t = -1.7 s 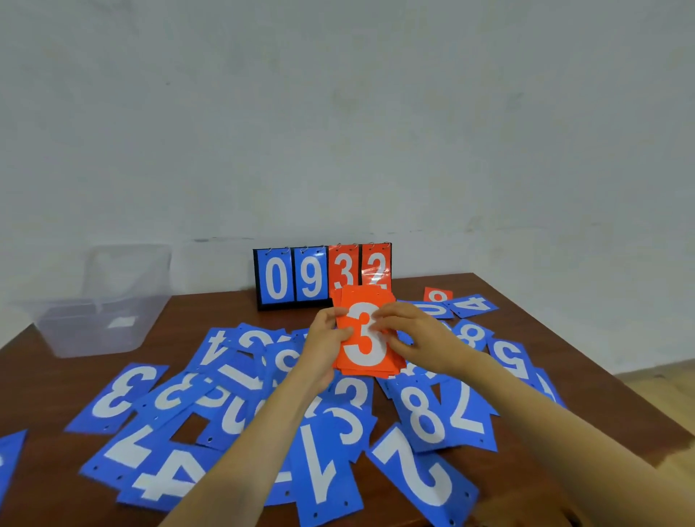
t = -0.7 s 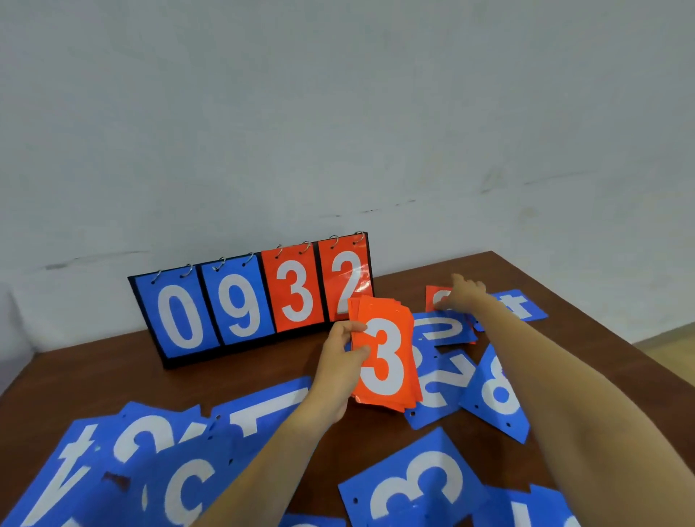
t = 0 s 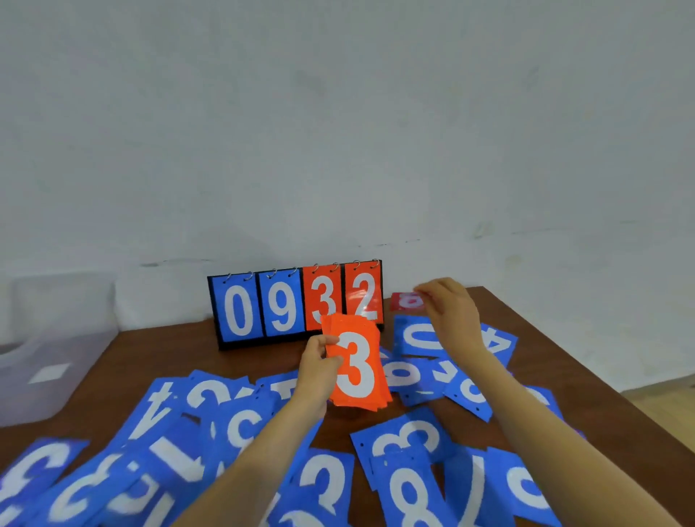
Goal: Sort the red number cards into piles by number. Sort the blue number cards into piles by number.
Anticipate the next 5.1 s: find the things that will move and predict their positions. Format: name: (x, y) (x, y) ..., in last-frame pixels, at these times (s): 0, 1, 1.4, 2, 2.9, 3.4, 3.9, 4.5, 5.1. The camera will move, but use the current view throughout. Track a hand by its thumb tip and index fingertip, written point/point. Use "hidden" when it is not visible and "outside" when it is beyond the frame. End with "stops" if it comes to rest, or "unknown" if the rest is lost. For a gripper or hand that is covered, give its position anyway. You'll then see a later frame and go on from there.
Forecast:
stack of red number cards: (356, 363) outside outside outside outside (125, 408) (119, 373) (105, 385) (108, 391)
red 9 card: (408, 301) outside hidden hidden hidden hidden hidden hidden hidden
blue 3 card: (213, 392) (213, 392) (213, 392) (213, 392) (213, 392) hidden hidden hidden (177, 389)
left hand: (339, 357)/(338, 339) outside/(133, 478) outside/(88, 510) outside/(142, 474) outside/(149, 510) (121, 400)/(103, 366) (118, 378)/(116, 367) (127, 400)/(135, 389) (136, 422)/(134, 394)
right hand: (423, 296)/(417, 290) (223, 520)/(258, 431) outside/(174, 487) outside/(216, 456) outside/(211, 514) (148, 394)/(163, 353) (127, 371)/(141, 354) (171, 408)/(199, 387) (189, 394)/(182, 373)

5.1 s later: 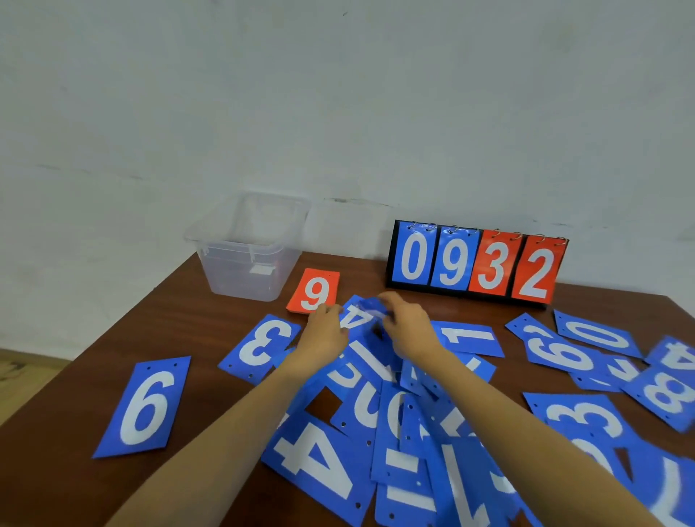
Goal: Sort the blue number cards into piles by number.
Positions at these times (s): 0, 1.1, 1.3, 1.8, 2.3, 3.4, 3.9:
stack of blue number cards: hidden hidden hidden hidden (428, 423) (398, 426) (427, 425)
blue 3 card: (372, 308) (391, 422) (402, 424) (415, 430) hidden hidden hidden
blue card with 1 and 0 faces: (462, 485) (462, 485) (456, 486) (472, 340) (421, 404) (388, 408) hidden
blue 5 card: hidden outside outside outside outside (530, 468) (489, 489)
left hand: (346, 323)/(340, 301) (375, 416)/(365, 381) (385, 416)/(371, 371) (393, 419)/(400, 394) (405, 416)/(400, 385) (376, 427)/(388, 397) (409, 414)/(406, 391)
right hand: (388, 314)/(381, 296) (442, 441)/(451, 386) (450, 472)/(455, 427) (506, 356)/(511, 361) (449, 450)/(441, 424) (498, 394)/(500, 393) (446, 399)/(466, 408)

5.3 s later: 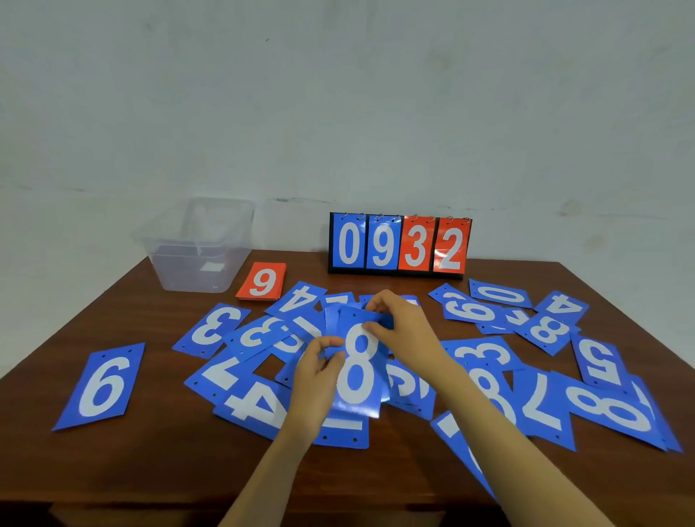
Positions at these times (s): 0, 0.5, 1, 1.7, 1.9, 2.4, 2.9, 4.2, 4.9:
stack of blue number cards: (350, 361) (321, 367) (315, 372) (355, 369) (354, 372) (354, 374) (353, 378) (398, 395) (363, 407)
blue card with 7 and 8 faces: (358, 364) (322, 369) (317, 375) hidden hidden hidden hidden hidden hidden
blue 6 card: (401, 380) (385, 379) (392, 349) (366, 375) (364, 377) (365, 380) (368, 384) hidden hidden
blue card with 8 and 7 faces: (419, 394) (419, 394) (419, 394) (419, 394) (418, 378) (415, 378) (418, 372) (418, 414) (374, 440)
blue 2 card: (465, 444) (465, 444) (465, 444) (465, 444) (465, 444) (465, 444) (465, 444) (494, 467) (466, 498)
left hand: (339, 353)/(345, 343) (307, 362)/(309, 346) (304, 367)/(304, 352) (339, 366)/(338, 352) (337, 367)/(339, 353) (338, 366)/(342, 354) (335, 372)/(342, 356) (374, 394)/(396, 376) (337, 411)/(357, 389)
right hand: (365, 319)/(368, 311) (377, 384)/(387, 357) (412, 331)/(400, 320) (407, 353)/(418, 334) (406, 376)/(422, 343) (405, 378)/(428, 343) (418, 361)/(437, 328) (444, 445)/(455, 415) (449, 504)/(419, 424)

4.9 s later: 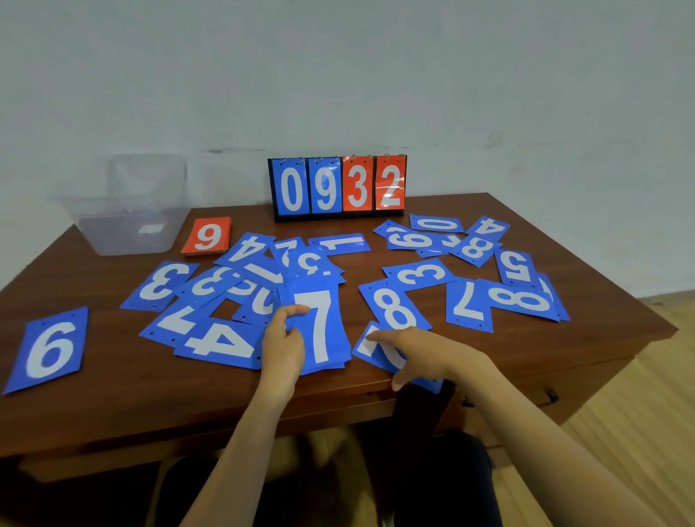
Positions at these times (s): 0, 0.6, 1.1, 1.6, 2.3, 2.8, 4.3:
stack of blue number cards: (316, 324) (312, 314) (315, 304) (315, 296) (311, 288) (343, 289) (412, 298)
blue 2 card: (395, 356) (395, 306) (337, 289) (318, 296) (315, 287) hidden hidden
blue card with 8 and 7 faces: (394, 308) (394, 308) (394, 308) (378, 295) (358, 258) (347, 277) hidden
blue card with 3 and 2 faces: (419, 274) (419, 274) (419, 274) (419, 274) (419, 274) (419, 269) (418, 300)
left hand: (293, 331)/(309, 309) (291, 320)/(300, 296) (296, 302)/(306, 283) (296, 295)/(300, 279) (293, 289)/(302, 271) (328, 288)/(333, 271) (397, 293)/(403, 278)
right hand: (395, 385)/(368, 332) (409, 291)/(383, 280) (362, 288)/(353, 289) (359, 299)/(363, 273) (376, 242)/(373, 234) (385, 270)/(408, 252) (448, 276)/(463, 247)

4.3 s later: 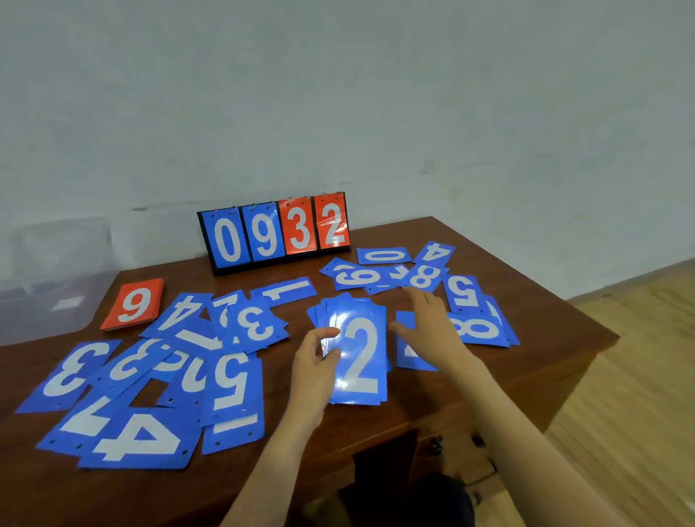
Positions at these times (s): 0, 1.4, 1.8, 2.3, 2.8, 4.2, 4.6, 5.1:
stack of blue number cards: (354, 351) (288, 365) (308, 343) (356, 321) (365, 324) (349, 331) (393, 313) (388, 310)
blue card with 3 and 2 faces: (358, 354) (288, 366) (308, 348) hidden hidden hidden hidden hidden
blue 7 card: (415, 341) (345, 309) (324, 307) (357, 318) (367, 320) hidden hidden hidden
blue card with 8 and 9 faces: (474, 328) (474, 328) (474, 328) (474, 328) (444, 333) (352, 333) (394, 315) (389, 311)
left hand: (338, 347)/(341, 331) (269, 363)/(271, 345) (283, 342)/(287, 325) (342, 321)/(341, 310) (352, 321)/(349, 310) (338, 326)/(338, 314) (383, 310)/(385, 295) (379, 303)/(378, 289)
right hand: (390, 320)/(402, 285) (355, 298)/(350, 290) (357, 321)/(345, 323) (408, 317)/(401, 294) (411, 336)/(415, 312) (382, 292)/(386, 280) (456, 298)/(479, 293) (469, 290)/(469, 293)

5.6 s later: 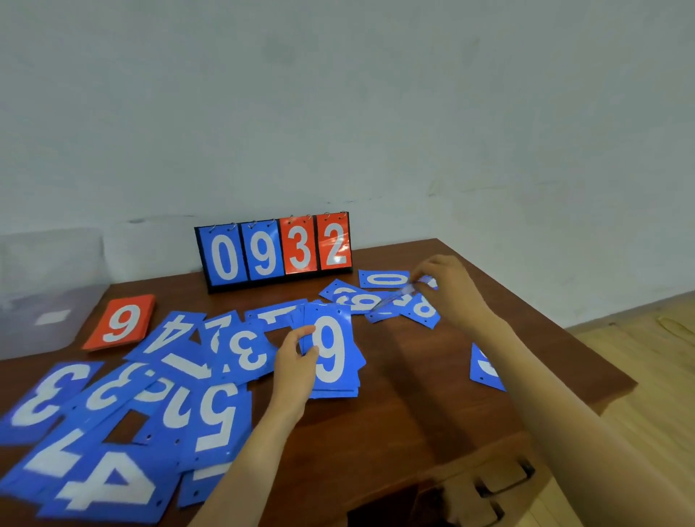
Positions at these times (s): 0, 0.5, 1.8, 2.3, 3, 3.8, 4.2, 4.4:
stack of blue number cards: (329, 350) (258, 367) (377, 365) (346, 365) (333, 373) (318, 367) (347, 351) (350, 342)
blue card with 8 and 9 faces: (329, 350) (250, 373) hidden hidden hidden hidden hidden hidden
blue 5 card: (400, 297) (321, 366) (382, 365) (347, 368) (334, 378) hidden hidden hidden
blue 6 card: (488, 367) (488, 367) (472, 346) (451, 354) (409, 353) (322, 365) (349, 350) (351, 340)
left hand: (315, 344)/(315, 325) (240, 367)/(240, 345) (361, 358)/(361, 343) (327, 361)/(327, 344) (315, 369)/(316, 353) (300, 355)/(301, 346) (330, 349)/(329, 337) (335, 343)/(335, 331)
right hand: (418, 283)/(410, 282) (338, 340)/(337, 341) (452, 356)/(477, 337) (447, 362)/(445, 335) (418, 345)/(413, 330) (354, 363)/(336, 364) (393, 326)/(389, 305) (408, 322)/(426, 297)

